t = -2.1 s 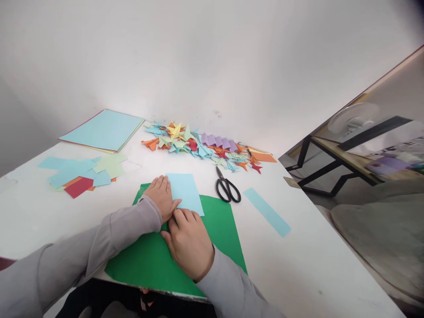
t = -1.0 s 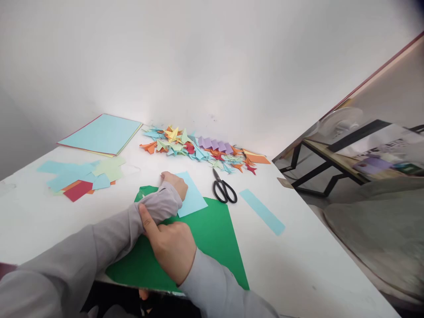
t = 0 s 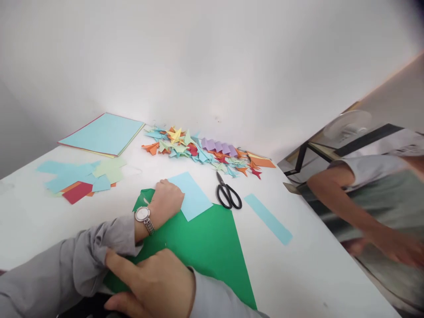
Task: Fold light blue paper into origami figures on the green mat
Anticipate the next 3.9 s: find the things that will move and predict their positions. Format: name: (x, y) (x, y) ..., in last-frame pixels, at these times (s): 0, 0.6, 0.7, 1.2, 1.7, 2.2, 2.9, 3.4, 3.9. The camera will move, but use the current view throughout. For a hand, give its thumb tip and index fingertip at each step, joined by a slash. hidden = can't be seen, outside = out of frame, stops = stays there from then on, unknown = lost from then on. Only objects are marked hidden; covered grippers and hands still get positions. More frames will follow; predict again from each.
light blue paper square: (191, 195) (191, 195) (191, 195) (191, 195) (191, 195) (188, 196) (188, 194) (188, 187) (186, 184)
left hand: (183, 195)/(173, 197) (181, 198)/(174, 188) (181, 198)/(174, 188) (180, 200)/(176, 190) (182, 199)/(176, 188) (180, 196)/(175, 187) (172, 194)/(173, 190) (177, 198)/(181, 196) (179, 192)/(179, 195)
right hand: (96, 313)/(104, 253) (130, 269)/(130, 229) (122, 281)/(126, 230) (146, 263)/(146, 227) (137, 258)/(139, 237) (183, 224)/(181, 209) (175, 216)/(175, 205) (193, 202)/(190, 205) (190, 195)/(186, 193)

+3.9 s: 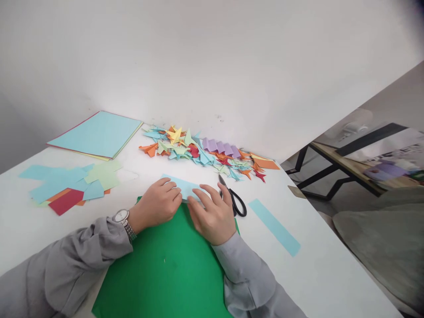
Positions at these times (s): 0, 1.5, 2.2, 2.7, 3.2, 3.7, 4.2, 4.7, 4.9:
light blue paper square: (186, 189) (190, 186) (186, 187) (191, 188) (198, 185) (182, 189) (184, 185) (173, 174) (169, 174)
black scissors: (231, 197) (231, 197) (231, 197) (231, 197) (231, 197) (231, 197) (231, 197) (225, 192) (220, 192)
left hand: (179, 199)/(179, 202) (176, 191)/(177, 189) (187, 204)/(191, 202) (176, 193)/(185, 193) (185, 183)/(181, 172) (185, 183)/(185, 173) (186, 184)/(188, 177) (173, 175)/(176, 168) (167, 172)/(169, 165)
right hand: (191, 203)/(187, 201) (209, 194)/(201, 194) (196, 202)/(191, 200) (208, 198)/(200, 194) (215, 190)/(208, 192) (204, 193)/(200, 199) (208, 190)/(205, 192) (228, 195)/(226, 190) (221, 194)/(221, 187)

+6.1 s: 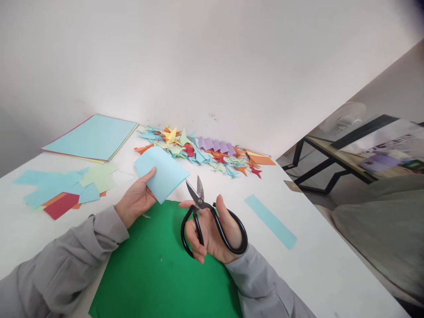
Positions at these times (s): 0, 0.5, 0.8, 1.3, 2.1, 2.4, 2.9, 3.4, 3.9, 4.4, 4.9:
light blue paper square: (162, 174) (168, 175) (173, 177) (185, 180) (168, 171) (168, 171) (167, 170) (166, 170) (173, 178) (172, 181) (167, 177)
black scissors: (209, 218) (211, 218) (214, 209) (221, 205) (214, 212) stops
left hand: (156, 169)/(159, 163) (164, 171)/(169, 166) (173, 181)/(174, 178) (178, 196)/(173, 193) (177, 182)/(176, 175) (178, 182)/(177, 175) (178, 182)/(176, 173) (174, 183)/(174, 174) (171, 179)/(176, 174) (174, 180)/(175, 173) (172, 178)/(172, 171)
right hand: (217, 193)/(176, 201) (215, 192)/(180, 206) (220, 189)/(198, 229) (227, 187)/(207, 207) (220, 192)/(207, 235) (224, 191)/(207, 237) (225, 192)/(208, 236) (225, 191)/(213, 240) (221, 192)/(209, 244) stops

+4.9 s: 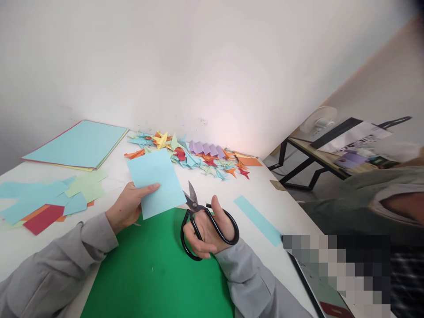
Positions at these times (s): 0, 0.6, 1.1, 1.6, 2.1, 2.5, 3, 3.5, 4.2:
light blue paper square: (157, 183) (160, 187) (158, 185) (164, 192) (163, 194) (159, 192) (163, 196) (164, 197) (166, 203)
left hand: (162, 184)/(162, 177) (165, 188)/(165, 180) (165, 186)/(163, 179) (164, 189)/(167, 182) (164, 187)/(163, 176) (163, 185)/(161, 177) (167, 190)/(166, 180) (167, 190)/(166, 181) (162, 186)/(164, 186)
right hand: (212, 195)/(198, 248) (210, 195)/(199, 254) (214, 195)/(197, 247) (212, 196)/(202, 251) (214, 196)/(203, 253) (215, 194)/(203, 248) (202, 198)/(174, 226) (214, 193)/(198, 241) (212, 195)/(194, 236)

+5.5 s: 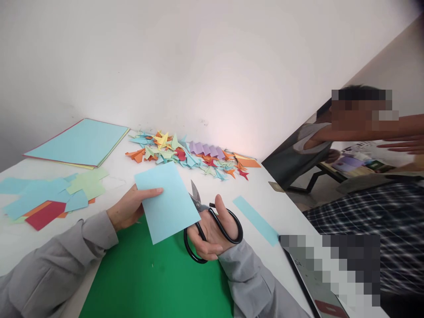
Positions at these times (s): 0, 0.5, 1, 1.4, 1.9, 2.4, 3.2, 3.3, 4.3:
light blue paper square: (168, 201) (167, 200) (166, 199) (168, 206) (168, 206) (169, 207) (171, 217) (171, 217) (172, 220)
left hand: (166, 188)/(166, 178) (165, 189)/(165, 179) (164, 187)/(165, 179) (168, 193)/(169, 186) (168, 193)/(168, 185) (168, 194)/(169, 184) (168, 191)/(170, 190) stops
right hand: (213, 195)/(177, 213) (215, 194)/(180, 219) (217, 194)/(203, 240) (211, 196)/(197, 250) (214, 195)/(189, 228) (216, 193)/(199, 230) (214, 195)/(199, 236) (213, 195)/(198, 234) (217, 194)/(202, 235)

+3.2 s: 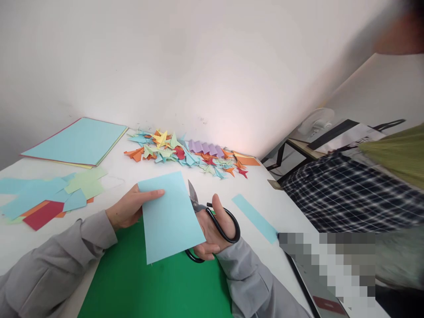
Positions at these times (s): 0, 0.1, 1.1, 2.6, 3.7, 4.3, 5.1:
light blue paper square: (170, 216) (170, 216) (171, 219) (177, 227) (165, 208) (171, 212) (181, 222)
black scissors: (205, 219) (205, 219) (208, 217) (210, 212) (208, 197) (220, 198) (229, 202)
left hand: (166, 190)/(169, 189) (166, 191)/(169, 189) (168, 194)/(172, 190) (174, 200)/(176, 194) (167, 197)/(166, 193) (166, 199)/(165, 200) (169, 210)/(171, 212)
right hand: (213, 194)/(198, 235) (212, 194)/(196, 233) (216, 193)/(201, 234) (222, 189)/(187, 226) (202, 198)/(207, 187) (222, 202)/(224, 194) unknown

